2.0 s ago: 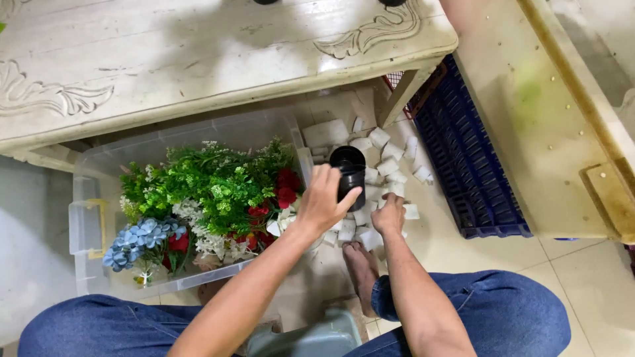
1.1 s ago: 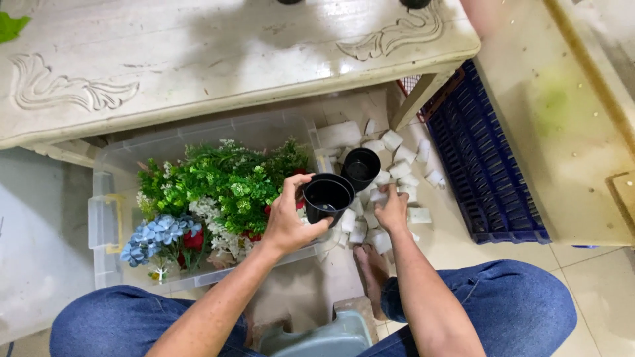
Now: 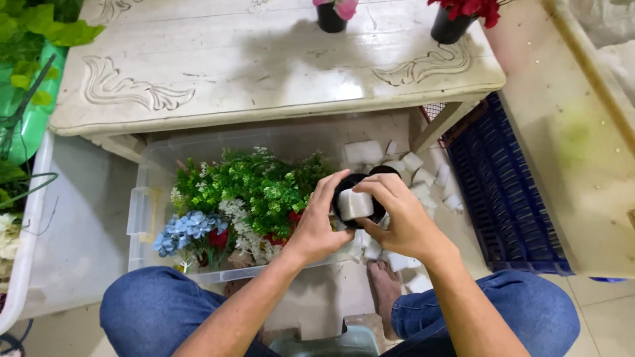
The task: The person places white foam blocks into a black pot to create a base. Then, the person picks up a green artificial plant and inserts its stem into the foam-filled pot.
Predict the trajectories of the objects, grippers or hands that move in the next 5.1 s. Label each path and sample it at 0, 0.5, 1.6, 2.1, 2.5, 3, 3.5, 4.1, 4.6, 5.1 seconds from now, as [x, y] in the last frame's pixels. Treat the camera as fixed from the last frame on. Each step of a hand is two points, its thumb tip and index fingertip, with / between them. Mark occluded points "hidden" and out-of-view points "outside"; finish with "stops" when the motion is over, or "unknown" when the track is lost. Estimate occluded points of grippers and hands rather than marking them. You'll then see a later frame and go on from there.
black plastic pot: [356, 200] [348, 199] [344, 205] [338, 206] [334, 200] [332, 196] [332, 196] [335, 199] [330, 194] [328, 191]
white foam block: [355, 204] [339, 198] [335, 206] [328, 208] [325, 201] [322, 198] [323, 197] [326, 200] [322, 196] [319, 192]
white foam block: hidden hidden hidden hidden [379, 210] [377, 178] [382, 217] hidden hidden hidden
white foam block: hidden hidden hidden hidden hidden hidden hidden hidden [376, 225] [379, 166]
left hand: [351, 232]/[350, 169] [343, 223]/[334, 176] [337, 212]/[339, 186] [332, 214]/[333, 189] [329, 207]/[330, 180] [324, 204]/[326, 174] [326, 202]/[327, 175] [328, 205]/[330, 177] [325, 202]/[326, 172] [318, 199]/[319, 170]
right hand: [362, 218]/[353, 188] [349, 209]/[345, 199] [370, 236]/[369, 231] [354, 245]/[359, 234] [381, 221]/[386, 214] [376, 190]/[378, 152] [379, 227]/[393, 216] [370, 242]/[379, 231] [372, 234]/[375, 218] [381, 186]/[380, 153]

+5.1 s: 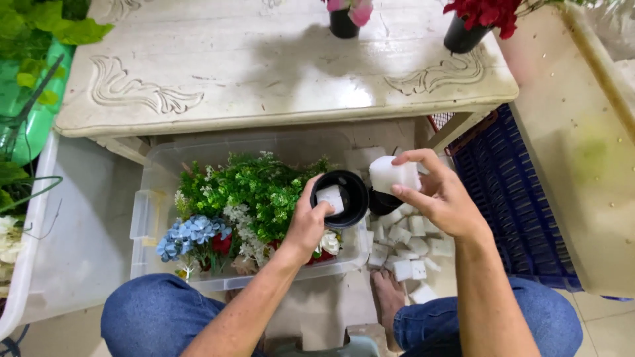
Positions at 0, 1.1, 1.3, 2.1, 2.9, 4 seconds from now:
black plastic pot: [339, 198] [345, 201] [347, 203] [346, 203] [339, 198] [346, 210]
white foam block: [329, 199] [342, 202] [344, 204] [344, 203] [335, 199] [340, 201]
white foam block: [394, 176] [435, 196] [415, 217] hidden hidden hidden
white foam block: hidden hidden hidden [398, 234] [385, 166] [363, 196]
left hand: [329, 207]/[330, 177] [339, 208]/[338, 179] [342, 209]/[341, 181] [339, 208]/[340, 182] [328, 201]/[330, 177] [337, 207]/[327, 174]
right hand: [396, 196]/[396, 163] [434, 202]/[449, 208] [412, 221]/[431, 215] [397, 233]/[409, 228] [384, 172]/[423, 163] [354, 199]/[367, 182]

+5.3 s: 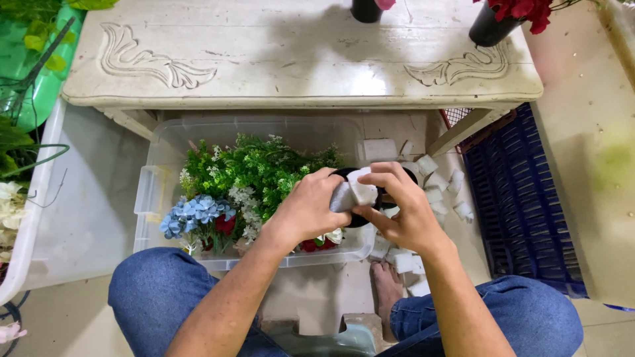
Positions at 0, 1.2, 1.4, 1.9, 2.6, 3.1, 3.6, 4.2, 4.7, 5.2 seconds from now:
black plastic pot: [353, 200] [349, 196] [350, 197] [351, 190] [357, 173] [351, 168] [353, 171] [361, 179] stops
white foam block: [341, 196] [336, 194] [336, 196] [338, 189] [344, 173] [342, 174] [350, 183] [355, 189] stops
white foam block: [362, 185] [360, 190] [359, 193] [360, 195] [367, 174] [359, 160] [356, 160] [361, 166] stops
left hand: [351, 217]/[343, 185] [352, 204]/[344, 181] [349, 208]/[342, 186] [344, 200]/[348, 172] [347, 180]/[343, 154] [342, 163]/[327, 156] [349, 177]/[334, 167] [351, 178]/[345, 157] [350, 173]/[344, 165] [356, 178]/[346, 166]
right hand: [359, 203]/[360, 176] [342, 228]/[355, 182] [344, 229]/[357, 191] [342, 221]/[356, 190] [349, 198]/[363, 180] [361, 191]/[364, 171] [356, 202]/[362, 167] [372, 180]/[366, 171] [366, 184]/[363, 177] [366, 183]/[361, 175]

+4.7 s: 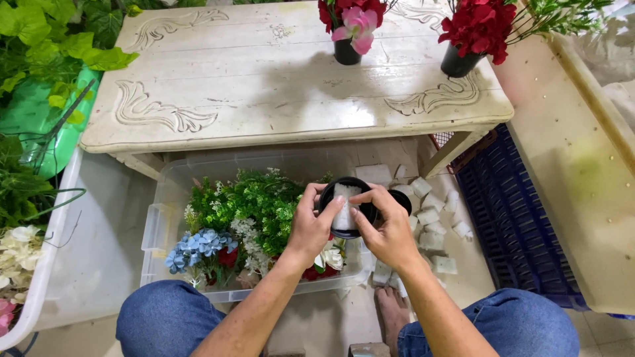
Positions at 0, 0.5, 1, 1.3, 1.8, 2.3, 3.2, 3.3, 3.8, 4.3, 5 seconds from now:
left hand: [341, 199]/[336, 192] [346, 202]/[337, 192] [342, 205]/[332, 184] [347, 209]/[333, 186] [356, 214]/[342, 190] [354, 214]/[343, 191] [353, 208]/[346, 187] [353, 207]/[345, 187] [351, 206]/[345, 185] [348, 206]/[342, 185] [343, 214]/[330, 192]
right hand: [355, 207]/[352, 201] [356, 207]/[350, 199] [417, 169]/[411, 160] [438, 202]/[431, 207] [368, 274]/[367, 267] [383, 255]/[387, 253] [430, 230]/[437, 233] [424, 228]/[436, 232] [408, 228]/[432, 224] [417, 239]/[427, 240] [397, 178]/[401, 162]

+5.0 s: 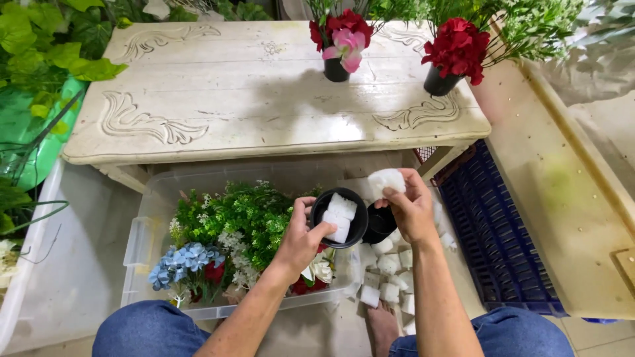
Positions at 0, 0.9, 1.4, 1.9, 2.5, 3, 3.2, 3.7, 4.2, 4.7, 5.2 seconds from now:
black plastic pot: [339, 217] [344, 230] [343, 229] [337, 221] [336, 222] [336, 222] [337, 224] [335, 224] [334, 217] [338, 220] [346, 247]
white foam block: [335, 227] [332, 230] [333, 228] [326, 217] [326, 222] [325, 222] [326, 223] [323, 222] [322, 217] [329, 224] [342, 256]
white foam block: [342, 206] [352, 231] [353, 231] [346, 224] [346, 229] [347, 229] [347, 230] [345, 231] [345, 219] [348, 219] [354, 240]
thin white foam piece: [385, 183] [353, 201] [344, 206] [342, 199] [338, 205] [333, 204] [332, 206] [332, 208] [331, 198] [333, 205] [334, 232]
left hand: [334, 226]/[321, 205] [336, 227]/[333, 211] [336, 230]/[332, 205] [339, 215]/[330, 193] [344, 229]/[329, 199] [342, 232]/[329, 204] [343, 230]/[331, 204] [341, 226]/[330, 207] [341, 217]/[324, 196] [350, 228]/[327, 205] [349, 245]/[338, 214]
right hand: [385, 191]/[389, 175] [358, 205]/[361, 189] [354, 207]/[353, 202] [354, 203]/[354, 196] [351, 208]/[351, 211] [346, 210]/[345, 213] [349, 210]/[343, 214] [357, 215]/[334, 216] [345, 208]/[339, 189] [345, 210]/[339, 197] [339, 231]/[336, 218]

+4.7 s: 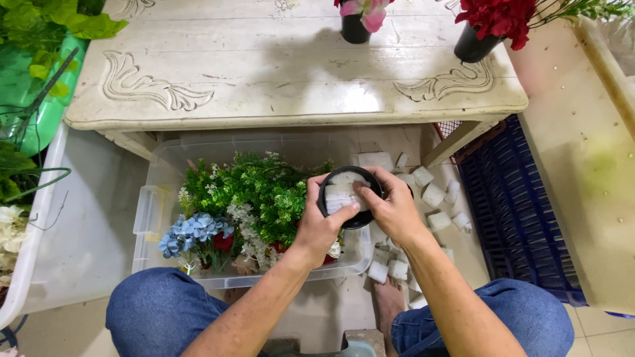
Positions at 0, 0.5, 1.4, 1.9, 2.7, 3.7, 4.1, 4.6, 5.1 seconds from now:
black plastic pot: [350, 196] [357, 225] [355, 210] [358, 214] [351, 205] [354, 209] stops
white foam block: [340, 200] [353, 234] [359, 221] [360, 224] [356, 212] [359, 216] stops
white foam block: [361, 195] [366, 218] [360, 198] [361, 200] [344, 192] [344, 197] stops
thin white foam piece: [345, 179] [346, 209] [340, 203] [341, 205] [336, 215] [340, 219] hidden hidden hidden
flat white foam slab: hidden hidden hidden hidden [400, 193] [404, 184] [378, 189] [401, 176] [435, 220]
left hand: [363, 206]/[339, 179] [361, 223]/[350, 189] [367, 204]/[362, 200] [368, 207]/[363, 202] [351, 198]/[343, 179] [357, 204]/[351, 184] [350, 205]/[345, 187] [352, 204]/[344, 185] [358, 207]/[351, 187]
right hand: [358, 185]/[353, 172] [350, 208]/[348, 194] [432, 250]/[443, 252] [402, 257]/[410, 253] [407, 194]/[408, 190] [398, 193]/[423, 172] [375, 194]/[387, 188] [403, 179]/[426, 178] [443, 223]/[457, 226]

